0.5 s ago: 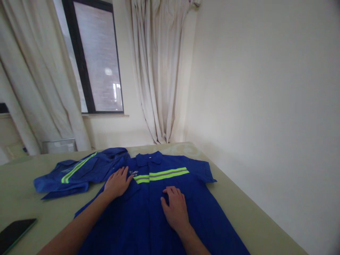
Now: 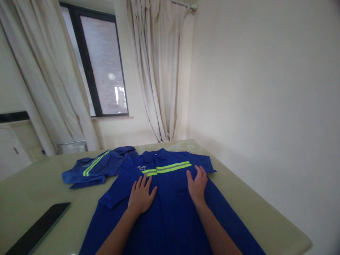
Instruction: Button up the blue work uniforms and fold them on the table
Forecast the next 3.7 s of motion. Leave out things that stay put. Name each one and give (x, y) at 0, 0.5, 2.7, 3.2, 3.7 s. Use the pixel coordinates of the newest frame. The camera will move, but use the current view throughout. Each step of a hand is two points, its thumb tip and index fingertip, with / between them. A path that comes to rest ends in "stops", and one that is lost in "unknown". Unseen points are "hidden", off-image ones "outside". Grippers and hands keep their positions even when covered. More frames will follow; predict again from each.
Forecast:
royal blue work shirt with wide reflective stripe: (167, 202) hidden (167, 211) (164, 190) (168, 220)
left hand: (157, 187)/(152, 177) (155, 187)/(151, 177) (85, 234)/(97, 217) (107, 217)/(104, 211) (84, 244)/(90, 236)

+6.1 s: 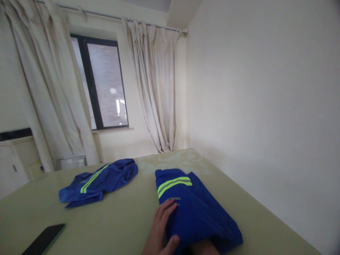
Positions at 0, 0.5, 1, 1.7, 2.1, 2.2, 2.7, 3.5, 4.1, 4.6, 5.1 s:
royal blue work shirt with wide reflective stripe: (192, 209) (189, 204) (170, 207) (168, 212) (174, 210) (177, 209) (186, 206) (194, 162) stops
faded blue work shirt with narrow reflective stripe: (98, 181) (98, 181) (98, 181) (98, 181) (98, 181) (98, 181) (98, 181) (98, 181) (98, 181) (119, 193) (144, 206)
left hand: (177, 237)/(175, 205) (155, 225)/(161, 195) (140, 218)/(150, 193) (188, 243)/(198, 237) (190, 243)/(191, 225) (175, 227)/(175, 212) unknown

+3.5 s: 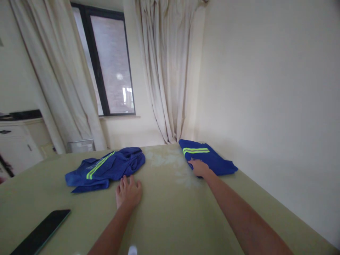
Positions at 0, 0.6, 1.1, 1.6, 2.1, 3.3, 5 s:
faded blue work shirt with narrow reflective stripe: (105, 168) (105, 168) (124, 186) (152, 202) (157, 221) (162, 224) (159, 203)
left hand: (137, 182)/(131, 177) (139, 181)/(133, 179) (148, 211)/(158, 203) (139, 205)/(137, 192) (134, 204)/(131, 186) (132, 211)/(132, 191) (123, 165)/(122, 157)
right hand: (194, 169)/(187, 163) (190, 174)/(187, 168) (183, 191)/(181, 181) (188, 188)/(191, 175) (175, 208)/(171, 198) (184, 193)/(182, 186) unknown

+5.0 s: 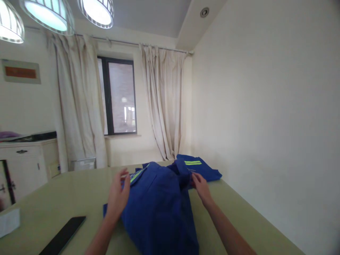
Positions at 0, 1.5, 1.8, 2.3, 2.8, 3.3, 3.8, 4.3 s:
faded blue work shirt with narrow reflective stripe: (157, 202) (136, 200) (138, 209) (145, 207) (153, 210) (155, 204) (158, 198) (155, 192)

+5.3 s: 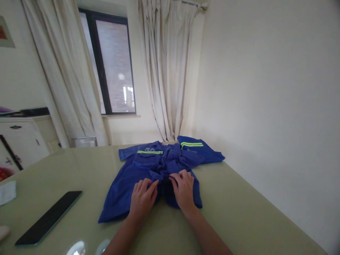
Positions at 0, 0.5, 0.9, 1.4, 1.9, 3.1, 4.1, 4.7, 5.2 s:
left hand: (154, 187)/(158, 181) (154, 188)/(157, 182) (154, 184)/(154, 178) (161, 187)/(161, 182) (159, 188)/(159, 183) (159, 187)/(160, 183) (161, 187)/(158, 184) (161, 188)/(158, 186) (160, 190)/(160, 191)
right hand: (172, 176)/(170, 176) (180, 177)/(175, 174) (171, 179)/(170, 171) (167, 180)/(164, 182) (162, 184)/(161, 184) (163, 184)/(161, 184) (163, 189)/(160, 190) (164, 186)/(162, 188) (162, 186)/(162, 189)

